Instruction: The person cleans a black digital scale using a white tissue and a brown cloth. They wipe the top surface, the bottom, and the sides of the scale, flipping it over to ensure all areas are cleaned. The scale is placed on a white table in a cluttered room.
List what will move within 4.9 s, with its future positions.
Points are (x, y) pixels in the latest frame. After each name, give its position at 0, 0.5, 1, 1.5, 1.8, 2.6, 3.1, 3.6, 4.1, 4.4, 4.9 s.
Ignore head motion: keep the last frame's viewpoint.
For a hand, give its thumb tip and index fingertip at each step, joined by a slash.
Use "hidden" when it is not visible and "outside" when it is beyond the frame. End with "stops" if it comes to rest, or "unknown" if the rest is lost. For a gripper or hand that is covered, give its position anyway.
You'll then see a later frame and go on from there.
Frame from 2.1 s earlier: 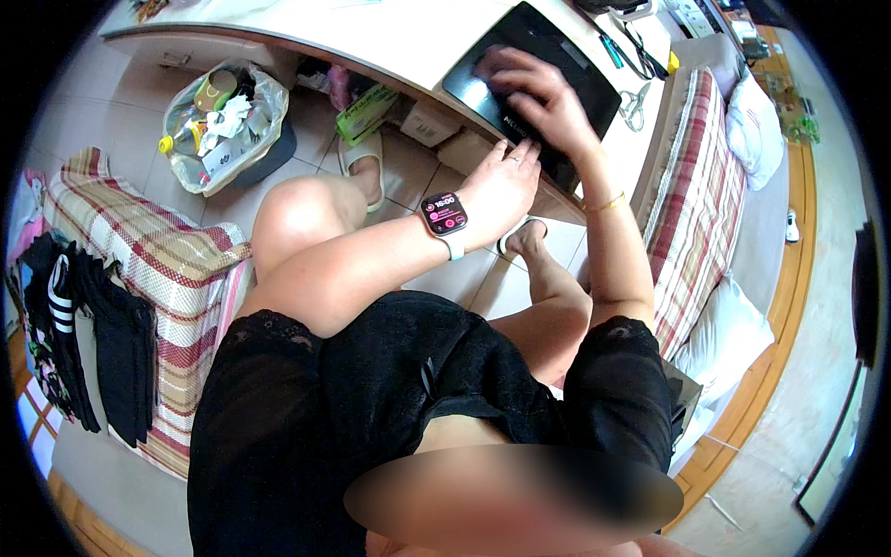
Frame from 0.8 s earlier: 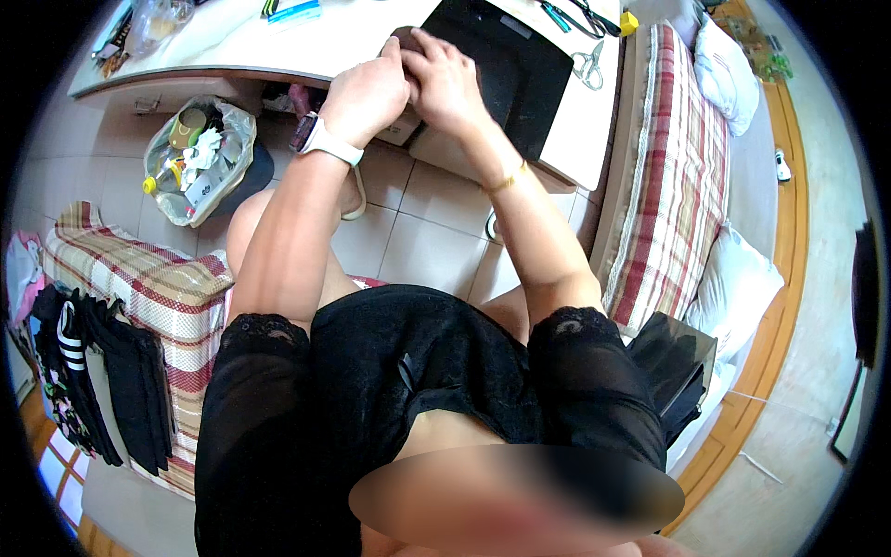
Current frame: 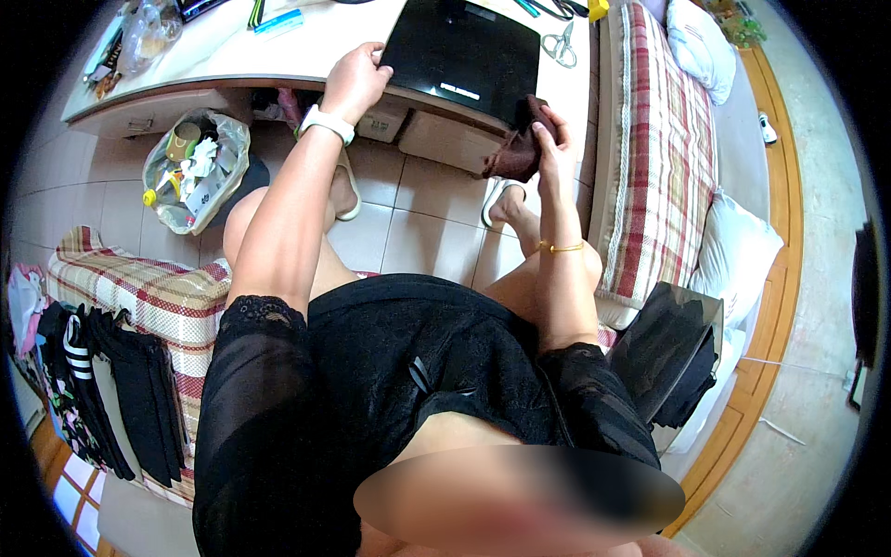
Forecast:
brown cloth: (518, 143) (505, 116) (594, 73) (445, 74) (487, 51) (445, 2) (523, 55) (461, 99) (534, 121) (548, 96) outside
left hand: (389, 69)/(379, 46) (423, 106)/(415, 55) (412, 121)/(425, 72) (409, 118)/(421, 72) (412, 119)/(422, 74) (412, 120)/(422, 72) (414, 100)/(424, 73) (408, 119)/(419, 73) (409, 95)/(420, 68) (398, 93)/(420, 48) (436, 97)/(430, 86)
right hand: (535, 123)/(542, 109) (506, 109)/(525, 80) (578, 64)/(611, 52) (444, 96)/(443, 64) (446, 64)/(447, 43) (429, 20)/outside (510, 68)/(521, 46) (449, 130)/(452, 102) (558, 94)/(552, 91) (589, 80)/(578, 63) (464, 31)/outside

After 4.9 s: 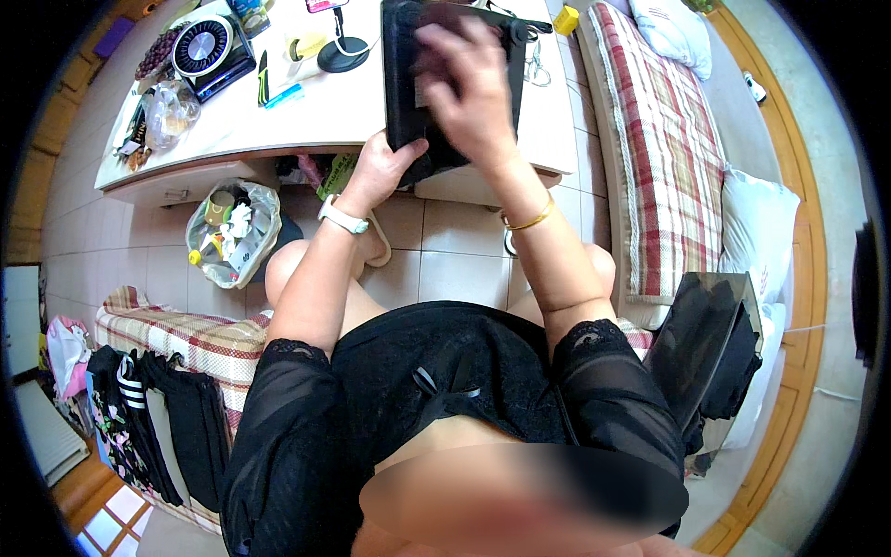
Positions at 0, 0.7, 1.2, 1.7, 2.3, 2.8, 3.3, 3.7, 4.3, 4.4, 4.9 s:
black digital scale: (448, 91) (459, 102) (478, 99) (490, 107) (481, 103) (496, 116) (501, 117) (493, 117) (482, 115) (473, 102) (475, 103)
brown cloth: (443, 35) (473, 72) (418, 112) (532, 29) (506, 52) (514, 59) (552, 67) (487, 58) (422, 104) (414, 137) (424, 108)
left hand: (426, 142)/(421, 133) (425, 148)/(429, 138) (432, 144)/(437, 128) (453, 159)/(452, 149) (451, 154)/(453, 146) (462, 171)/(462, 160) (453, 164)/(458, 154) (454, 164)/(456, 156) (453, 157)/(455, 139) (448, 153)/(449, 134) (445, 156)/(449, 143)
right hand: (428, 82)/(428, 43) (487, 111)/(473, 83) (428, 145)/(419, 88) (529, 48)/(534, 13) (509, 78)/(489, 39) (528, 12)/outside (558, 55)/(541, 28) (496, 90)/(477, 55) (448, 126)/(418, 110) (447, 155)/(415, 140) (453, 129)/(413, 102)

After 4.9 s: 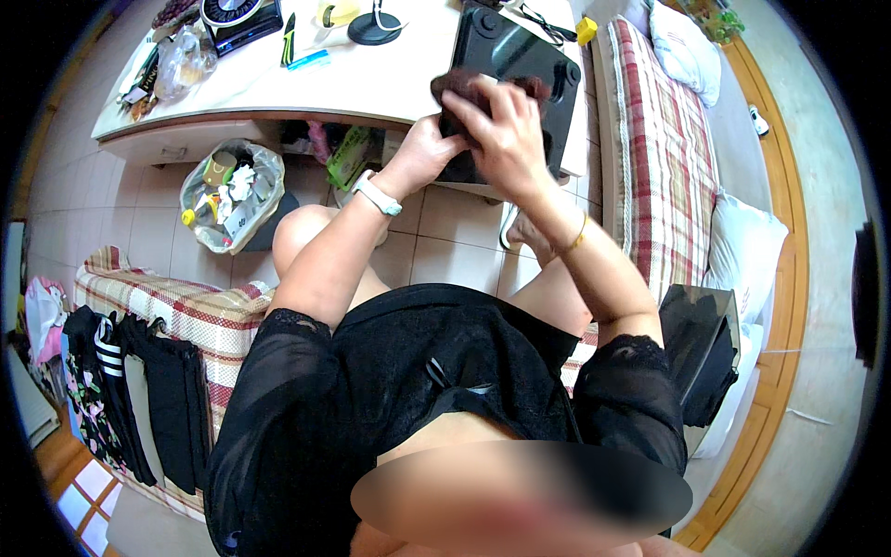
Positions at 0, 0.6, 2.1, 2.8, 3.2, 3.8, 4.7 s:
black digital scale: (511, 95) (499, 90) (511, 99) (529, 113) (508, 92) (500, 86) (497, 68)
brown cloth: (466, 91) (500, 67) (533, 55) (557, 66) (547, 48) (610, 73) (567, 59)
left hand: (475, 140)/(478, 129) (466, 127)/(462, 118) (470, 142)/(471, 131) (481, 151)/(485, 140) (468, 130)/(472, 122) (459, 124)/(459, 118) (459, 116)/(459, 98)
right hand: (488, 116)/(459, 82) (515, 91)/(500, 59) (535, 16)/outside (556, 23)/(540, 10) (559, 54)/(551, 37) (629, 70)/(620, 49) (553, 76)/(557, 48)

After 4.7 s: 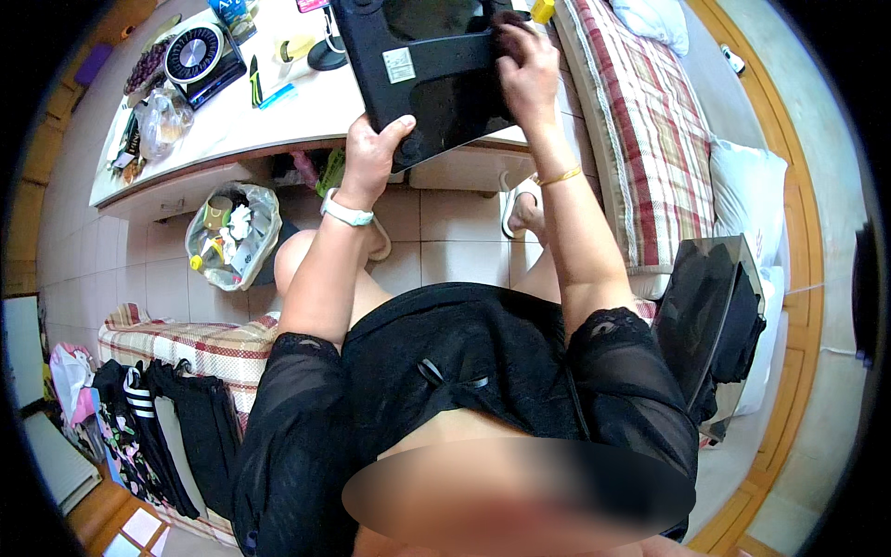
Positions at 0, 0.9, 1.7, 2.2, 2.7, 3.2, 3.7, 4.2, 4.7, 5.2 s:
black digital scale: (440, 64) (432, 53) (417, 58) (421, 54) (407, 50) (418, 51) (418, 54) (430, 59) (478, 105) (451, 106)
brown cloth: (507, 38) (475, 76) (428, 118) (491, 89) (448, 136) (443, 221) (525, 94) (583, 113) (490, 212) (511, 229)
left hand: (415, 119)/(413, 101) (403, 104)/(405, 90) (391, 106)/(393, 92) (388, 101)/(392, 87) (381, 96)/(390, 89) (389, 101)/(395, 90) (390, 102)/(400, 94) (382, 103)/(392, 99) (374, 109)/(421, 101) (415, 104)/(419, 97)
right hand: (498, 57)/(494, 29) (476, 107)/(461, 76) (441, 147)/(423, 125) (499, 99)/(503, 68) (460, 138)/(457, 108) (459, 219)/(447, 200) (521, 123)/(520, 96) (596, 101)/(594, 86) (545, 138)/(522, 137) (508, 189)/(508, 202)

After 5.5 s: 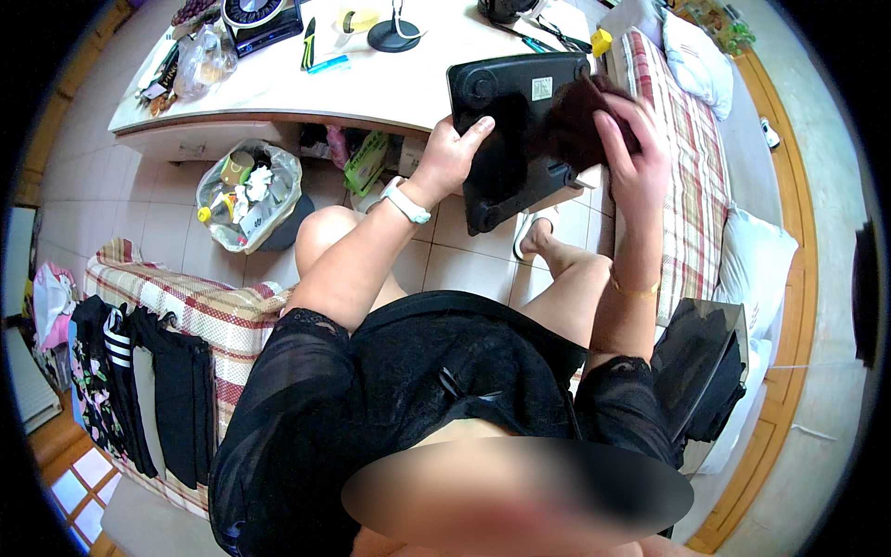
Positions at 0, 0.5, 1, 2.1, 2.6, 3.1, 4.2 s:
black digital scale: (521, 131) (510, 153) (502, 163) (503, 156) (496, 154) (503, 153) (487, 134)
brown cloth: (578, 123) (521, 89) (511, 80) (515, 75) (463, 75) (523, 82) (492, 151)
left hand: (492, 119)/(497, 116) (496, 137)/(499, 132) (494, 140)/(499, 137) (481, 131)/(488, 128) (468, 127)/(475, 115) (487, 126)/(487, 125) (463, 108)/(470, 106)
right hand: (598, 118)/(600, 105) (529, 90)/(521, 74) (518, 98)/(511, 83) (509, 106)/(501, 78) (460, 109)/(450, 89) (528, 73)/(539, 43) (493, 172)/(489, 153)

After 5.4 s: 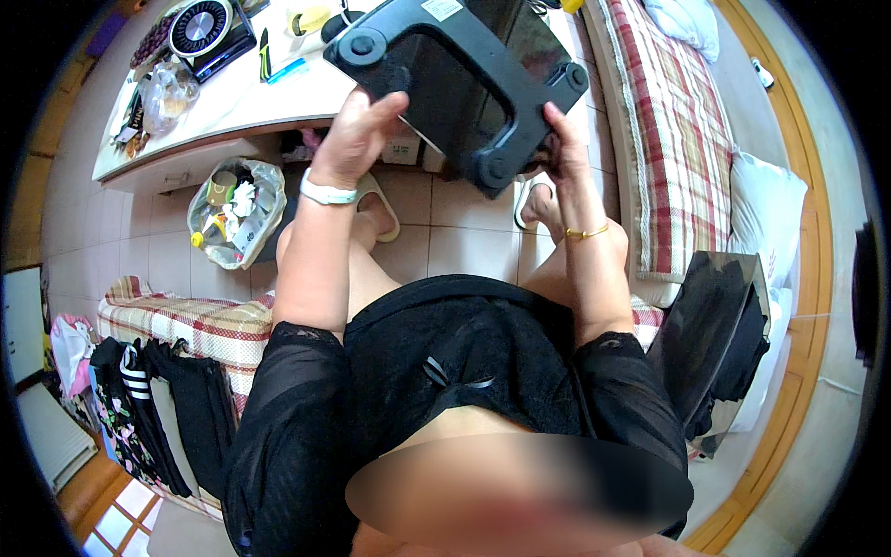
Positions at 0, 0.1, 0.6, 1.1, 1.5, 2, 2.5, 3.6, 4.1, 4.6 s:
black digital scale: (459, 67) (482, 75) (483, 89) (438, 78) (438, 58) (478, 83) (481, 94) (499, 71) (468, 94) (474, 89)
brown cloth: (539, 156) (573, 150) (596, 90) (512, 83) (607, 114) (576, 48) (572, 53) hidden (547, 107) (533, 59)
left hand: (379, 85)/(410, 63) (324, 76)/(401, 59) (414, 96)/(432, 97) (396, 87)/(407, 79) (380, 81)/(394, 72) (415, 101)/(430, 88) (433, 117)/(439, 99) (372, 58)/(463, 59) (397, 92)/(430, 92) (395, 95)/(429, 95)
right hand: (547, 105)/(528, 103) (573, 100)/(553, 99) (582, 57)/(582, 57) (472, 116)/(459, 89) (614, 105)/(621, 87) (567, 45)/(572, 23) (568, 51)/(579, 36) (560, 132)/(556, 98) (537, 163)/(515, 120) (588, 29)/(588, 2)

